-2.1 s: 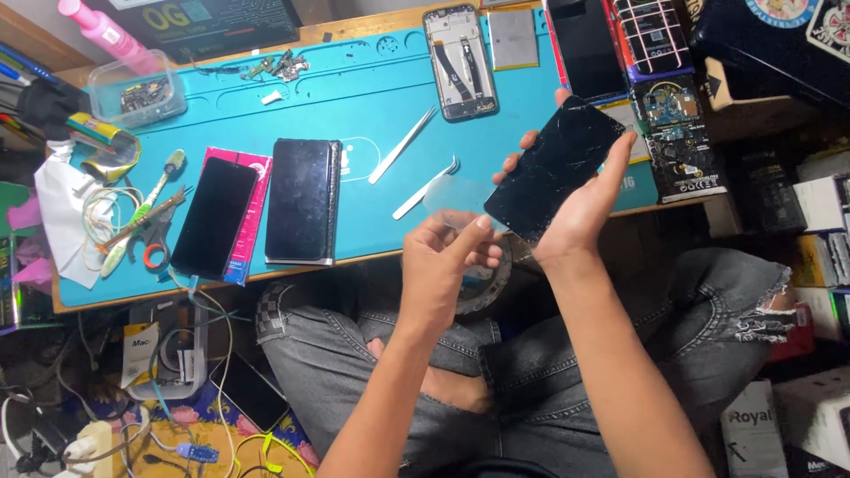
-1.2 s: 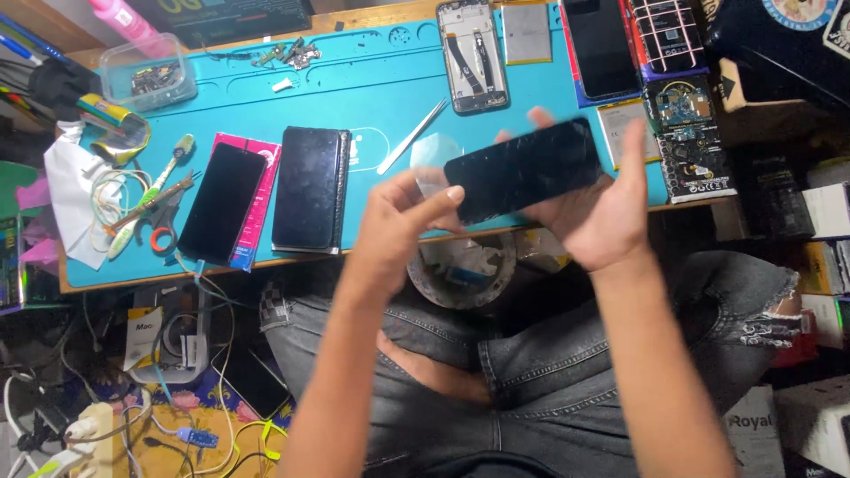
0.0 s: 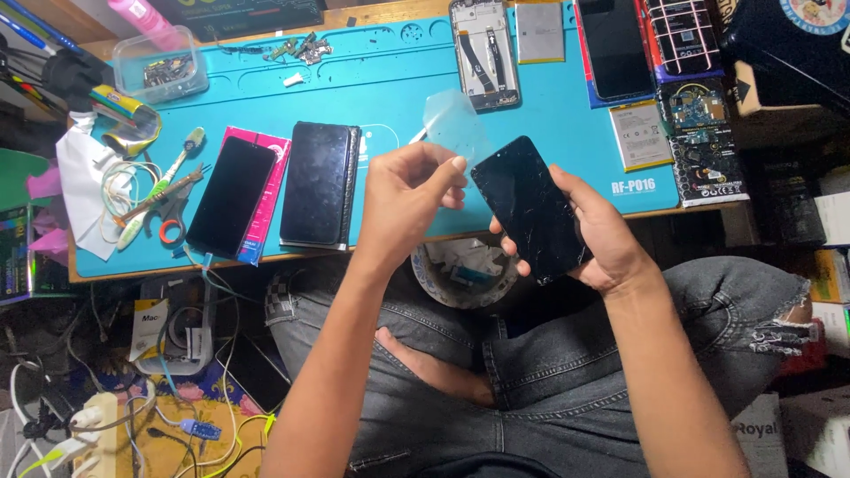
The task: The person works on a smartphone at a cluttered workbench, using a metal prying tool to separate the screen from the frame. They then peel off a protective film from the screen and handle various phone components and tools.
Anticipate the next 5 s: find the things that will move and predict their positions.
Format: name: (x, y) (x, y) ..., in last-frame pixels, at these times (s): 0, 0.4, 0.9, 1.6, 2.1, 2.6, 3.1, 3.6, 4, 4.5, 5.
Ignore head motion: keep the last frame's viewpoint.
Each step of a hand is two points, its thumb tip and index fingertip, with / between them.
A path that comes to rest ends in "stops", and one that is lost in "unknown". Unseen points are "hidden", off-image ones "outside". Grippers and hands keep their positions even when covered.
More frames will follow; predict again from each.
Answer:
black smartphone with cracked screen: (531, 208) (533, 201) (530, 200) (551, 154) (569, 148) (560, 150) (592, 144) (595, 137) (588, 138) (573, 162) (563, 120)
thin translucent plastic pry sheet: (454, 127) (460, 136) (467, 154) (488, 119) (510, 111) (520, 105) (527, 111) (542, 143) (529, 128) (522, 91) (465, 133)
left hand: (462, 160)/(464, 168) (475, 169)/(472, 178) (484, 185)/(485, 191) (509, 149)/(506, 159) (537, 142)/(527, 154) (547, 144)/(534, 154) (560, 150)/(543, 165) (568, 176)/(561, 186) (551, 163)/(547, 160) (534, 129)/(524, 127) (510, 125)/(487, 128)
right hand: (547, 166)/(499, 196) (552, 157)/(508, 189) (556, 160)/(517, 176) (576, 113)/(532, 122) (606, 109)/(560, 110) (595, 116)/(557, 121) (621, 92)/(570, 102) (636, 84)/(583, 96) (625, 98)/(580, 102) (603, 131)/(561, 139) (685, 121)/(596, 91)

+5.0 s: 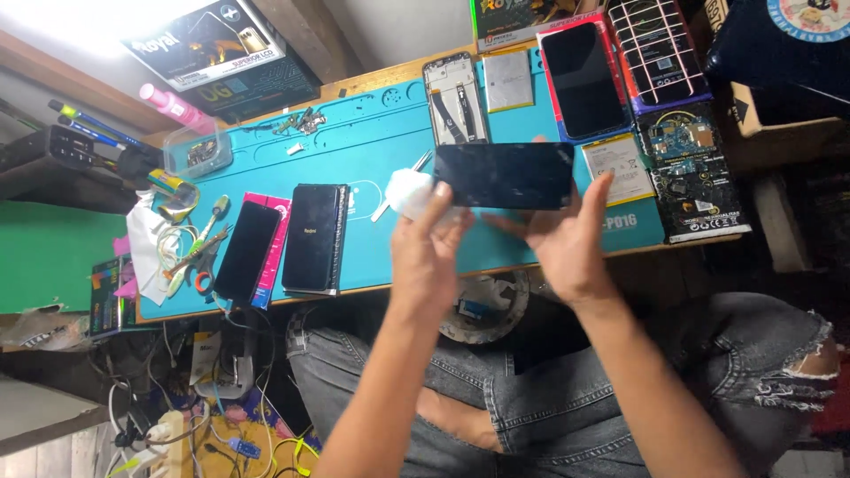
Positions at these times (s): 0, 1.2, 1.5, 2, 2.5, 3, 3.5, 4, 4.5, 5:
black smartphone with cracked screen: (505, 177) (550, 223) (546, 225) (542, 228) (544, 229) (544, 233) (540, 233) (539, 235) (530, 238) (528, 223)
thin translucent plastic pry sheet: (414, 195) (495, 274) (494, 257) (492, 253) (495, 251) (496, 260) (496, 255) (495, 255) (485, 240) (472, 274)
left hand: (450, 187)/(441, 186) (510, 248)/(517, 260) (502, 225)/(509, 234) (495, 222)/(505, 227) (493, 223)/(503, 224) (507, 229)/(513, 238) (496, 225)/(506, 227) (493, 226)/(505, 229) (489, 213)/(497, 223) (478, 247)/(484, 258)
right hand: (617, 173)/(542, 143) (585, 161)/(532, 150) (577, 163)/(522, 157) (571, 165)/(514, 163) (582, 165)/(528, 161) (571, 169)/(517, 168) (579, 169)/(523, 164) (575, 171)/(520, 168) (564, 172)/(514, 168) (570, 165)/(524, 150)

